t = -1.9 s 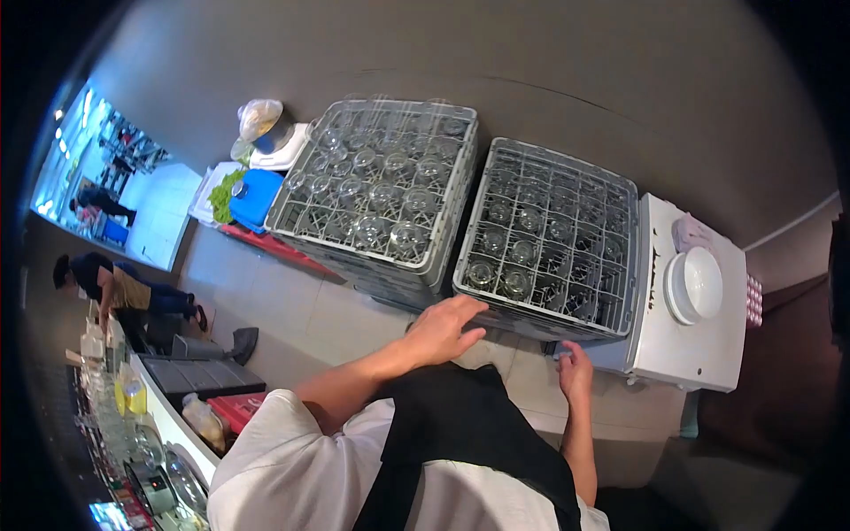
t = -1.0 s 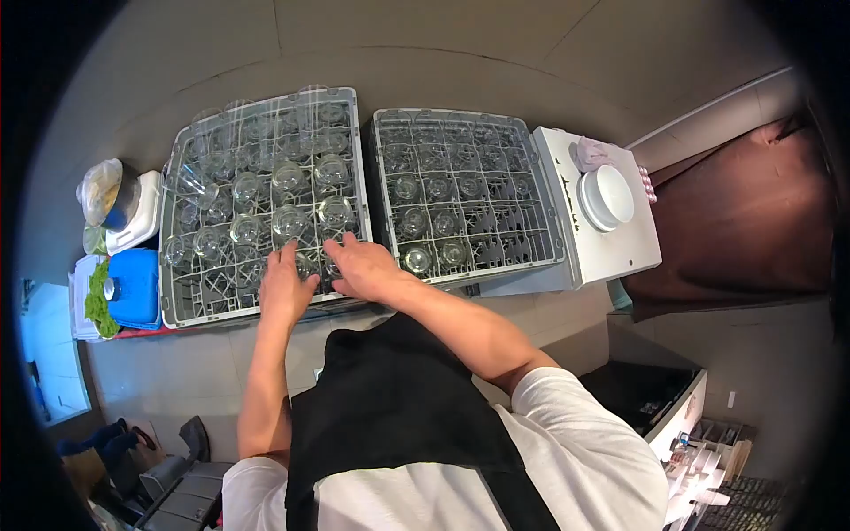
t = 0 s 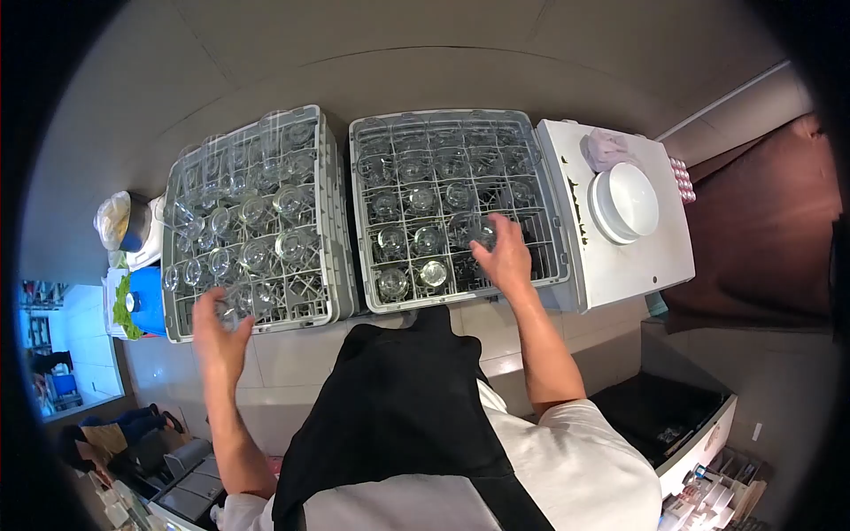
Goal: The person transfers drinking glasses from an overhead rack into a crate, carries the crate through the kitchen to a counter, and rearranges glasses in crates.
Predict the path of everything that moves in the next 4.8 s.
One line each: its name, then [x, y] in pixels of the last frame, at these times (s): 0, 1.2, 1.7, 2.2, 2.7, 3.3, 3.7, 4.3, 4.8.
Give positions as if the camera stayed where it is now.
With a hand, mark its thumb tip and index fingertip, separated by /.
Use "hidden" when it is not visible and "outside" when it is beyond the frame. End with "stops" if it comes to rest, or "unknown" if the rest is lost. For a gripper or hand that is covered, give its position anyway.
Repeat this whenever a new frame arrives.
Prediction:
clear drinking glass: [475, 232] [521, 194] stops
clear drinking glass: [242, 303] [451, 266] [486, 265] [469, 266] stops
clear drinking glass: hidden hidden hidden hidden hidden [213, 310] [192, 308] [490, 240] [515, 193]
left hand: [245, 322]/[219, 293] [460, 287]/[450, 249] [480, 297]/[493, 266] [479, 291]/[486, 273] [348, 257]/[335, 230] [226, 306]/[198, 291] [206, 328]/[173, 292] [415, 283]/[388, 218] [315, 286]/[286, 255]
right hand: [477, 246]/[495, 218] [514, 237]/[518, 225] [543, 271]/[546, 262] [534, 278]/[537, 268] [497, 263]/[498, 252] [392, 267]/[388, 248] [340, 318]/[329, 284] [527, 238]/[515, 225] [515, 196]/[535, 176]

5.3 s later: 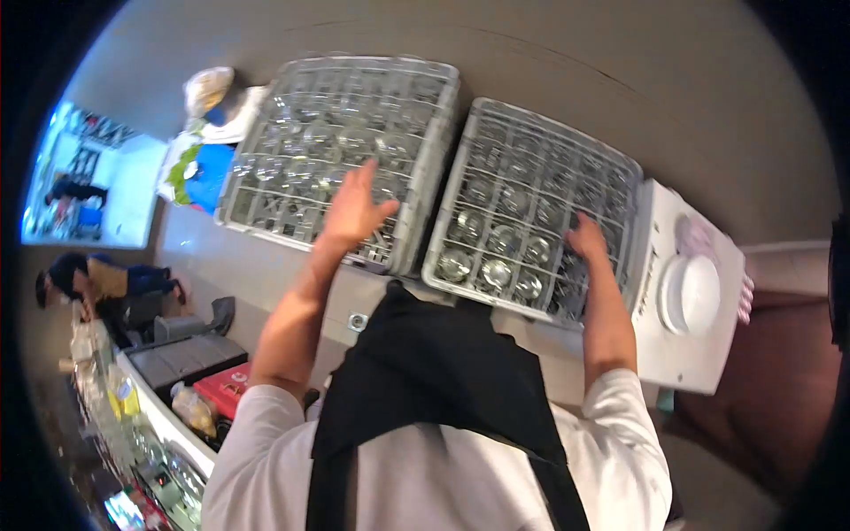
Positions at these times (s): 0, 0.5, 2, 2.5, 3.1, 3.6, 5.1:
clear drinking glass: [385, 190] [383, 189] [619, 280] [600, 272] stops
clear drinking glass: [335, 179] [335, 179] [336, 175] [329, 173] [557, 255] [601, 272] [573, 263]
left hand: [392, 205]/[369, 161] [368, 208]/[365, 168] [344, 191]/[333, 160] [322, 185]/[308, 147] [518, 220]/[538, 238] [453, 250]/[459, 243] [316, 184]/[300, 157]
right hand: [568, 235]/[580, 214] [434, 206]/[440, 169] [616, 283]/[642, 277] [593, 278]/[609, 263] [527, 285]/[548, 224] [595, 274]/[603, 269] [567, 270]/[567, 259]

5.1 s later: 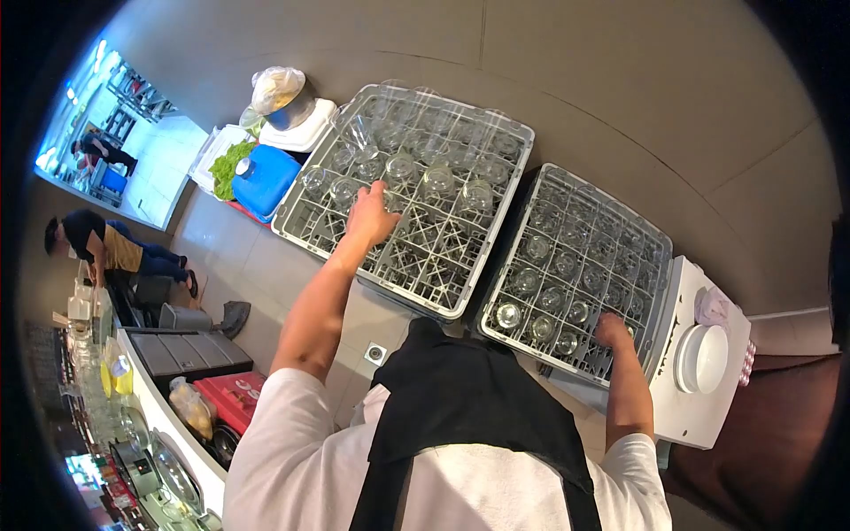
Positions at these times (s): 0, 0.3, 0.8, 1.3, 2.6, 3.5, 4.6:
clear drinking glass: [380, 202] [357, 195] [601, 312] [613, 354] [594, 352] hidden hidden
clear drinking glass: [345, 192] [345, 192] [345, 192] [345, 192] [334, 187] [619, 334] [617, 368]
left hand: [395, 217]/[382, 186] [357, 211]/[334, 176] [551, 306]/[551, 292] [463, 254]/[461, 239] [346, 200]/[332, 170] [574, 349]/[574, 341] [506, 349]/[506, 341]
right hand: [599, 331]/[599, 322] [593, 322]/[602, 304] [558, 334]/[570, 284] [606, 370]/[622, 362] [586, 365]/[596, 349] [617, 358]/[608, 315] [616, 372]/[621, 363]

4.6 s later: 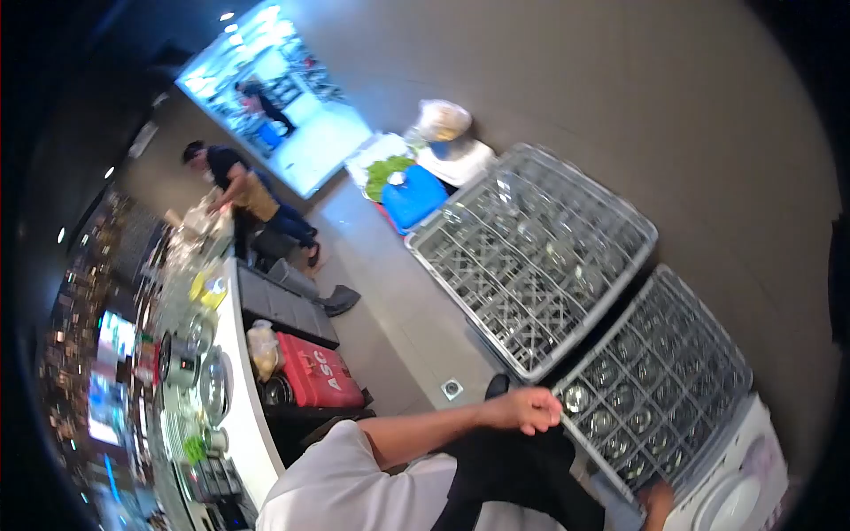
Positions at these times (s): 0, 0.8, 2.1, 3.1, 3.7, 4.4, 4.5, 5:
left hand: [553, 418]/[558, 413] [508, 420]/[515, 417] [584, 431]/[577, 433] [568, 453]/[569, 444] [571, 413]/[561, 417] [548, 430]/[551, 416] [549, 432]/[552, 419] [560, 424]/[553, 420]
right hand: [647, 492]/[657, 485] [631, 481]/[646, 470] [744, 367]/[751, 374] [746, 367]/[747, 378] [740, 380]/[742, 384] [743, 371]/[738, 376] [746, 365]/[739, 375] [731, 382]/[735, 379]

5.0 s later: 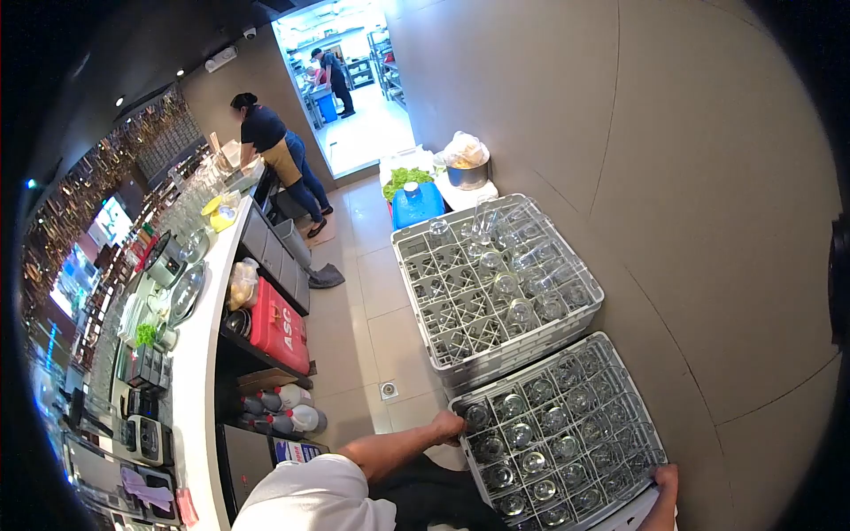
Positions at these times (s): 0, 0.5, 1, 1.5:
gray compartment crate of glasses: [559, 437] [560, 440] [546, 440] [540, 441]
left hand: [463, 439]/[458, 434] [464, 426]/[462, 426] [443, 433]/[445, 427] [442, 435]/[440, 436]

